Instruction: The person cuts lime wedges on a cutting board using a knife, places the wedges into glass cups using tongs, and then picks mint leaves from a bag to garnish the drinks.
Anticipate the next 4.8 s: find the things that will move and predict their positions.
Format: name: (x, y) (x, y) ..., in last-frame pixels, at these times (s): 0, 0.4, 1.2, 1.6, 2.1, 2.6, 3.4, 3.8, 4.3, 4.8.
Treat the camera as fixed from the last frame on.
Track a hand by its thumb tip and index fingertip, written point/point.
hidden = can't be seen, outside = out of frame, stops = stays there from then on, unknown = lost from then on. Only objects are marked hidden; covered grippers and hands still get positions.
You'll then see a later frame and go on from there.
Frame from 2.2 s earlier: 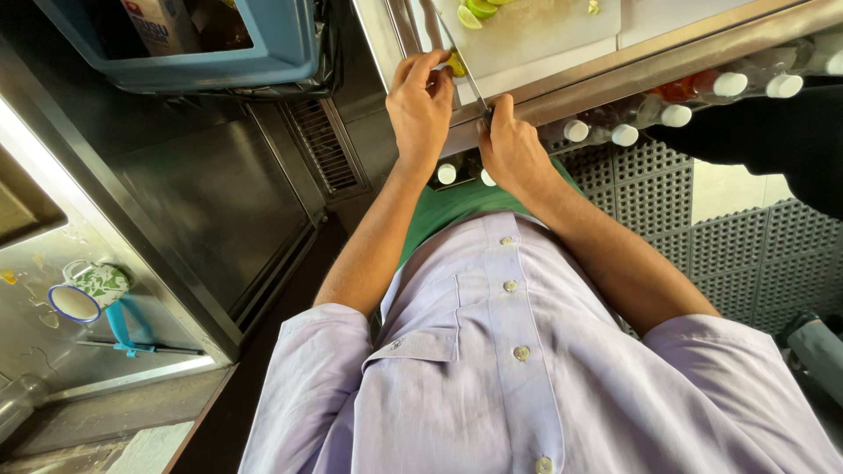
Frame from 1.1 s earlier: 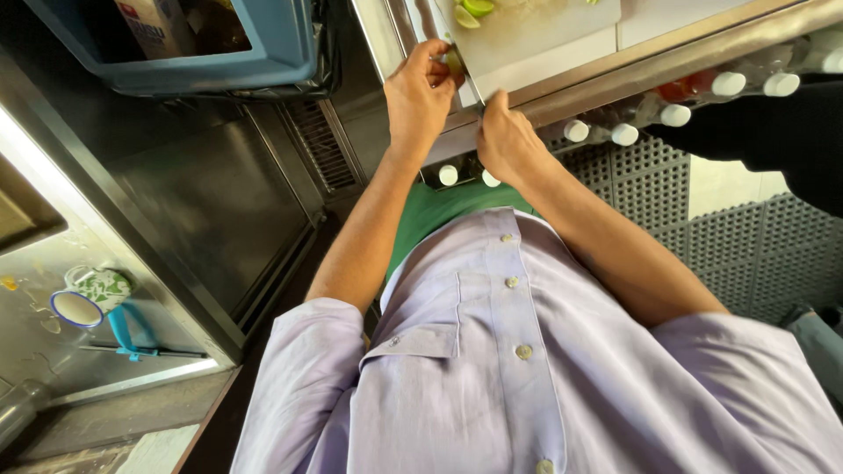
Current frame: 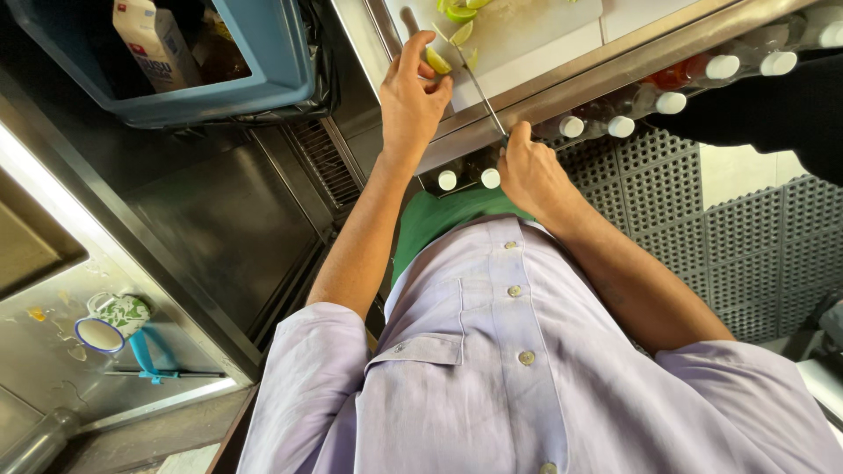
black-handled kitchen knife: (486, 101) (535, 87) (496, 99) (482, 86) (473, 104) (540, 71) (492, 91) (511, 92) (500, 100) (512, 76)
lime wedge: (436, 61) (445, 57) (431, 50) (431, 47) (421, 43) (434, 48) (393, 59) (402, 48) (412, 41) (416, 57)
lime wedge: hidden hidden hidden hidden hidden hidden (446, 9) (446, 9) (439, 27) (432, 44)
lime wedge: hidden hidden hidden hidden hidden hidden (469, 20) (471, 28) (442, 51) (441, 72)
thin lime trimming: (462, 34) (462, 34) (462, 34) (462, 34) (462, 34) (536, 20) (490, 18) (490, 18) (490, 18) (481, 42)
left hand: (449, 79)/(433, 36) (452, 74)/(441, 41) (442, 63)/(427, 32) (435, 58)/(424, 33) (425, 52)/(411, 34) (438, 56)/(425, 42) (404, 72)/(393, 68) (418, 63)/(407, 56) (419, 65)/(441, 47) (443, 65)/(439, 43)
right hand: (505, 150)/(520, 144) (539, 132)/(559, 127) (514, 141)/(531, 129) (505, 128)/(518, 117) (498, 149)/(514, 139) (540, 116)/(559, 110) (501, 134)/(521, 126) (532, 134)/(551, 127) (531, 141)/(546, 129) (528, 117)/(545, 108)

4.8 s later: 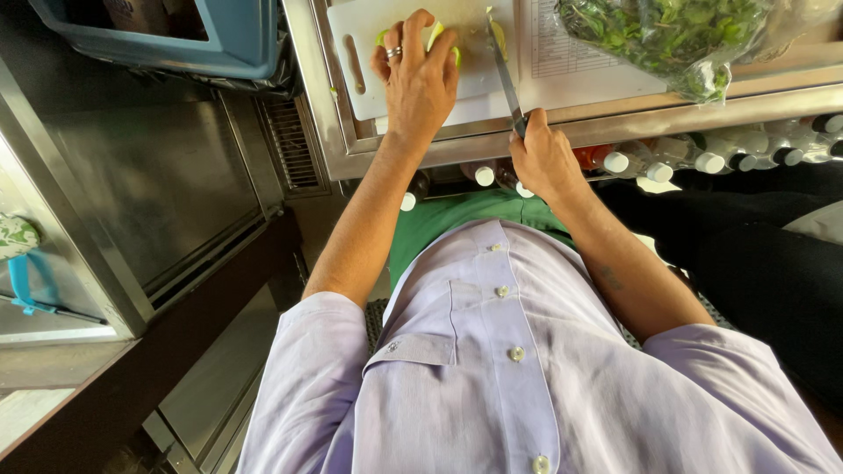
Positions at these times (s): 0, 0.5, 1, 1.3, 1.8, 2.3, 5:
black-handled kitchen knife: (510, 91) (503, 81) (506, 101) (523, 81) (514, 72) (507, 69) hidden
lime wedge: (433, 36) (410, 54) stops
lime wedge: (455, 25) (443, 40) (451, 37) stops
thin lime trimming: (499, 39) (505, 42) (526, 37) (526, 37) (526, 37) hidden hidden
left hand: (451, 59)/(454, 36) (449, 70)/(435, 45) (410, 114)/(403, 100) (415, 133)/(415, 124) (413, 138)/(420, 121) (415, 136)/(416, 119) (0, 351)/outside
right hand: (514, 133)/(530, 130) (504, 115)/(520, 111) (502, 137)/(518, 133) (511, 115)/(526, 119) (509, 113)/(526, 95) (504, 110)/(525, 82) unknown

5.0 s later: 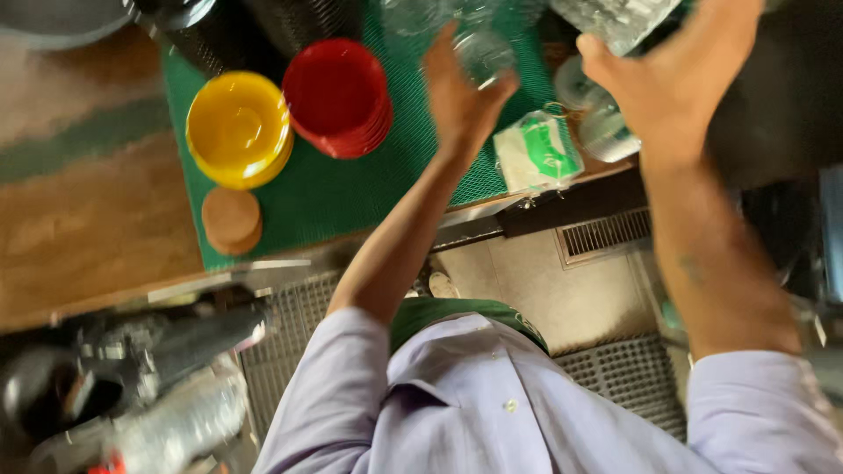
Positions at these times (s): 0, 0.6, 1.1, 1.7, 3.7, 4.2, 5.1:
clear patterned glass tumbler: (483, 59) (468, 433) (434, 439) outside hidden hidden hidden
left hand: (505, 76)/(456, 26) outside/(494, 436) outside/(453, 443) outside unknown

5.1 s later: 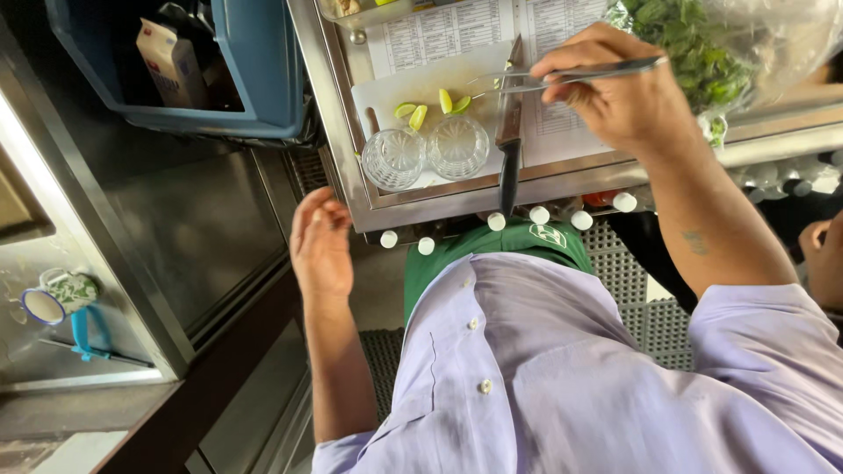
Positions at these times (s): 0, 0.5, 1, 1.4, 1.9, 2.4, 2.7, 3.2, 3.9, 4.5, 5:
lime wedge: (418, 117) (418, 117) (418, 117) (418, 117) (418, 117) (418, 117) (418, 117) (418, 117) (437, 108) (405, 149) (405, 149)
lime wedge: (445, 101) (445, 101) (478, 119) stops
lime wedge: (461, 104) (461, 104) (461, 104) (461, 104) (461, 104) (500, 128) (474, 135) stops
long metal tongs: (573, 75) (543, 80) (626, 111) (624, 19) (542, 12) (638, 79) (592, 33) (484, 67) (493, 40) (529, 20) (471, 43)
left hand: (324, 212)/(328, 192) (322, 215)/(320, 206) (358, 148)/(356, 139) (363, 150)/(361, 141) (367, 148)/(364, 144) stops
right hand: (544, 81)/(550, 67) (520, 82)/(516, 77) (587, 128)/(597, 104) (588, 18)/(593, 12) (515, 22)/(517, 21) (644, 58)/(641, 56) (580, 28)/(576, 26) (471, 91)/(469, 77) (495, 29)/(498, 36) (547, 13)/(539, 15) (468, 39)/(470, 39)

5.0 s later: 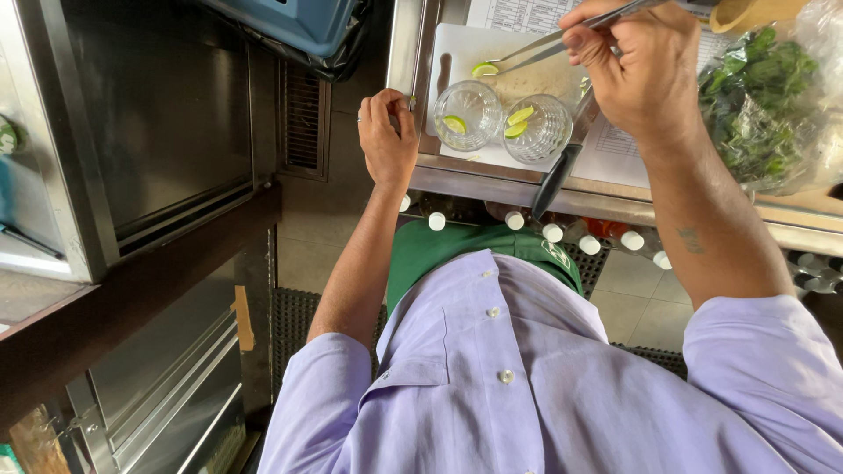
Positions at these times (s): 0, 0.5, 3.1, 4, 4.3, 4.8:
lime wedge: (485, 70) (471, 102) hidden hidden hidden hidden
long metal tongs: (573, 33) (643, 91) hidden hidden hidden hidden
clear plastic bag of mint: (767, 105) (767, 105) (720, 196) (765, 248) (768, 269) outside
left hand: (400, 104)/(400, 98) (401, 105)/(400, 98) (531, 285)/(537, 278) (774, 294)/(757, 265) (777, 319)/(779, 289) (839, 378)/outside
right hand: (573, 27)/(572, 28) (637, 82)/(631, 78) (788, 233)/(809, 236) (748, 324)/(769, 305) (788, 315)/(791, 313) outside

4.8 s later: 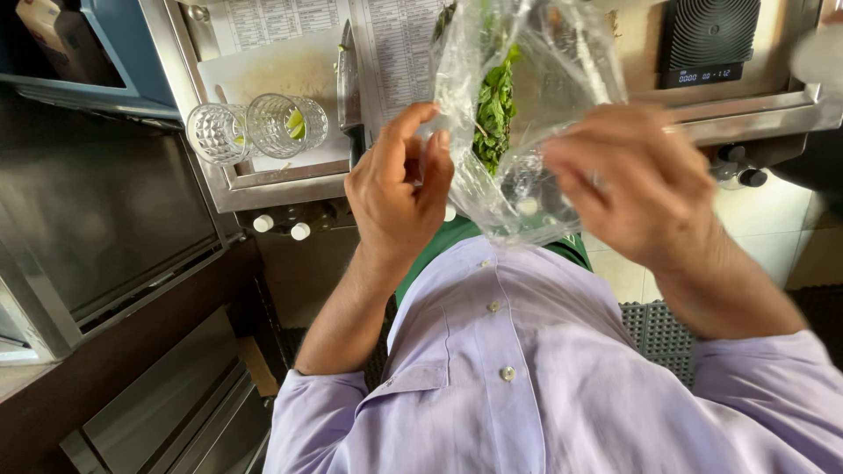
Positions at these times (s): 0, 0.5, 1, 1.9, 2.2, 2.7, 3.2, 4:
clear plastic bag of mint: (514, 112) (470, 103) (497, 98) (529, 103) (548, 100) (550, 78) stops
mint sprig: hidden hidden hidden (553, 72) (537, 56) (467, 101) (269, 191) (172, 206)
left hand: (434, 132)/(426, 109) (395, 138)/(386, 114) (402, 117)/(393, 94) (502, 134)/(474, 83) (517, 142)/(496, 98) (439, 156)/(433, 126) (293, 213)/(295, 192) (194, 245)/(165, 205)
right hand: (548, 156)/(564, 135) (471, 130)/(462, 115) (484, 122)/(473, 103) (562, 29)/(571, 42) outside/(559, 22) (523, 89)/(520, 88) (318, 210)/(321, 206) (193, 242)/(180, 223)

